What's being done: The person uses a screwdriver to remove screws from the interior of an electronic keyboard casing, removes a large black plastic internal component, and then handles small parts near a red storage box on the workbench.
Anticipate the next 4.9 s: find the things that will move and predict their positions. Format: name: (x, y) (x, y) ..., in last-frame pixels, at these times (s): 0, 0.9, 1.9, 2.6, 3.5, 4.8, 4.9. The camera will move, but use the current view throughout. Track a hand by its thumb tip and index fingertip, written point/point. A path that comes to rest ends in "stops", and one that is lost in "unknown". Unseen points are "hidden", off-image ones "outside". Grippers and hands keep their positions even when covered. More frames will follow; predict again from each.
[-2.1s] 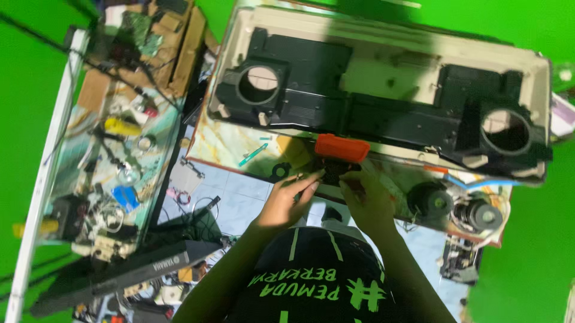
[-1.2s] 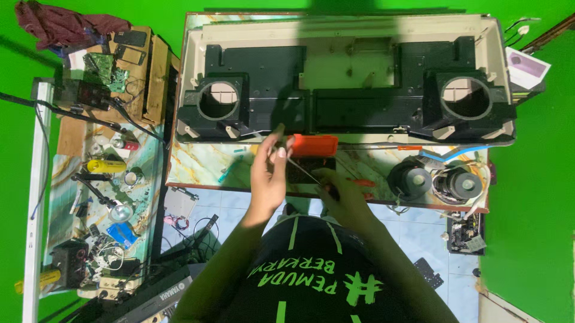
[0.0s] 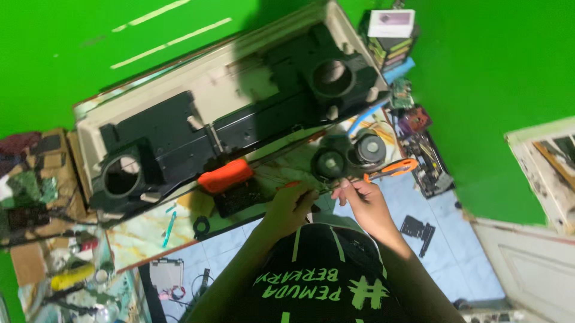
orange and black screwdriver: (385, 171) (511, 179) (572, 38) outside outside outside (258, 1)
left hand: (316, 194)/(315, 193) (500, 154)/(497, 126) (537, 81)/(530, 84) (457, 30)/(461, 34) outside (278, 42)/(268, 50) (275, 44)/(266, 51)
right hand: (344, 183)/(338, 199) (522, 191)/(520, 184) (562, 48)/(553, 48) outside outside (268, 25)/(264, 27) (268, 28)/(265, 31)

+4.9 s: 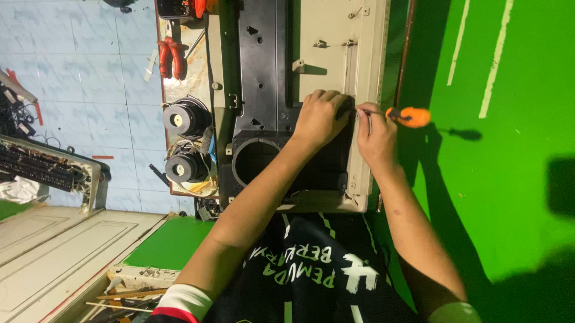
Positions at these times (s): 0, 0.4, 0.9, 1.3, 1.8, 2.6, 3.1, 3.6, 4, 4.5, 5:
orange and black screwdriver: (402, 116) (398, 117) (395, 118) (385, 103) (389, 106) (388, 109) (390, 114) (380, 113) (377, 106) (389, 110) (380, 109)
left hand: (346, 115)/(344, 99) (347, 112)/(345, 101) (346, 110)/(345, 102) (357, 113)/(363, 78) (377, 114)/(389, 95) (373, 113)/(377, 95) (379, 124)/(389, 104) (370, 121)/(374, 103) (368, 121)/(369, 98) (376, 120)/(384, 100) (371, 121)/(370, 98)
right hand: (362, 112)/(360, 107) (361, 106)/(359, 100) (359, 104)/(357, 99) (360, 111)/(358, 103) (397, 102)/(400, 78) (379, 105)/(388, 87) (380, 112)/(393, 76) (366, 127)/(391, 88) (378, 112)/(393, 81) (394, 114)/(409, 70) (369, 115)/(390, 89)

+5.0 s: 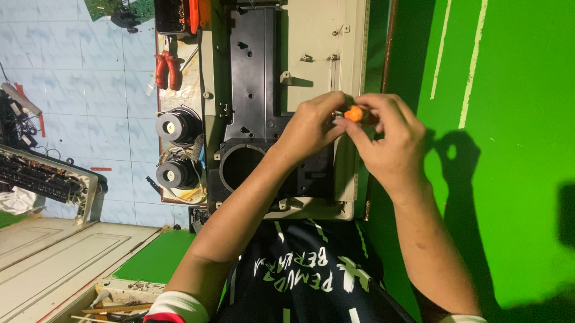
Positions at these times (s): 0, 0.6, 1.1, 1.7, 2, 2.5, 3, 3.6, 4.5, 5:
orange and black screwdriver: (353, 114) (354, 111) (341, 96) (356, 100) (367, 103) (361, 103) (361, 104) (367, 108) (371, 112) (372, 110)
left hand: (348, 126)/(345, 105) (350, 125)/(352, 106) (348, 108)/(343, 97) (344, 115)/(341, 92) (320, 138)/(322, 118) (319, 143)/(315, 127) (321, 142)/(317, 128) stops
right hand: (341, 118)/(359, 93) (341, 112)/(362, 77) (359, 126)/(372, 83) (347, 123)/(344, 115) (346, 117)/(345, 113) stops

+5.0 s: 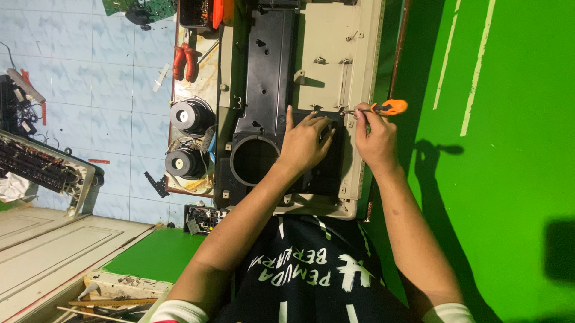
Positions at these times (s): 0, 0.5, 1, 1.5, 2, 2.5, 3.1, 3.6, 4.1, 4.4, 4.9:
orange and black screwdriver: (383, 109) (375, 113) (373, 114) (378, 113) (382, 109) (378, 105) (400, 120) (421, 156) (348, 86) (176, 161) (46, 253)
left hand: (331, 135)/(328, 121) (330, 133)/(328, 120) (330, 133)/(327, 122) (329, 132)/(326, 121) (328, 133)/(324, 119) (328, 133)/(325, 120) (332, 137)/(329, 119) (321, 172)/(327, 160) (249, 209)/(253, 207) (188, 226)/(194, 224) (65, 275)/(86, 273)
right hand: (359, 114)/(357, 108) (357, 118)/(354, 111) (355, 117)/(353, 111) (358, 116)/(357, 110) (360, 116)/(358, 109) (359, 114)/(357, 108) (361, 127)/(361, 122) (359, 166)/(359, 162) (306, 171)/(303, 166) (214, 225)/(211, 219) (64, 288)/(47, 279)

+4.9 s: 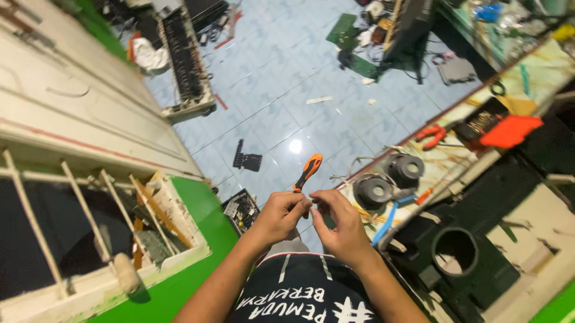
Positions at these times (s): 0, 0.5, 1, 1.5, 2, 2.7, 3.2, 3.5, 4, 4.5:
orange and black screwdriver: (306, 174) (243, 159) (221, 76) (231, 13) outside outside (559, 45) (573, 75) (569, 94) outside
left hand: (310, 203)/(306, 211) (246, 177)/(258, 197) (215, 86)/(237, 115) (246, 33)/(247, 43) outside/(297, 4) (453, 7)/(442, 20) (535, 44)/(528, 55) (548, 63)/(538, 74) (548, 77)/(535, 87) (556, 66)/(568, 77)
right hand: (315, 214)/(313, 197) (247, 186)/(245, 178) (232, 97)/(231, 96) (261, 21)/(260, 17) (324, 7)/(326, 5) (468, 13)/(472, 16) (533, 54)/(539, 57) (537, 75)/(540, 83) (531, 86)/(533, 94) (498, 68)/(498, 77)

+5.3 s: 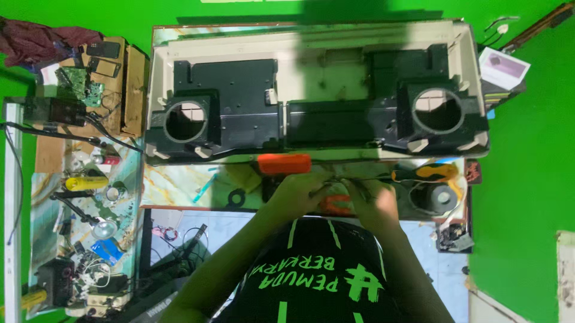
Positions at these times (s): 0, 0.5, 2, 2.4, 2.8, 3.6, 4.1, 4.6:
orange and black screwdriver: (413, 174) (495, 148) (429, 58) (424, 62) (415, 70) (391, 45) (404, 35) hidden
left hand: (330, 192)/(331, 179) (387, 148)/(388, 137) (375, 73)/(368, 64) (375, 75)/(367, 67) (371, 75)/(365, 46) (388, 52)/(393, 35) (391, 57)/(393, 43) (397, 58)/(399, 44)
right hand: (345, 187)/(343, 179) (408, 146)/(404, 138) (385, 66)/(383, 64) (381, 67)/(381, 66) (381, 74)/(378, 68) (421, 32)/(420, 18) (399, 29)/(404, 10) (408, 19)/(407, 10)

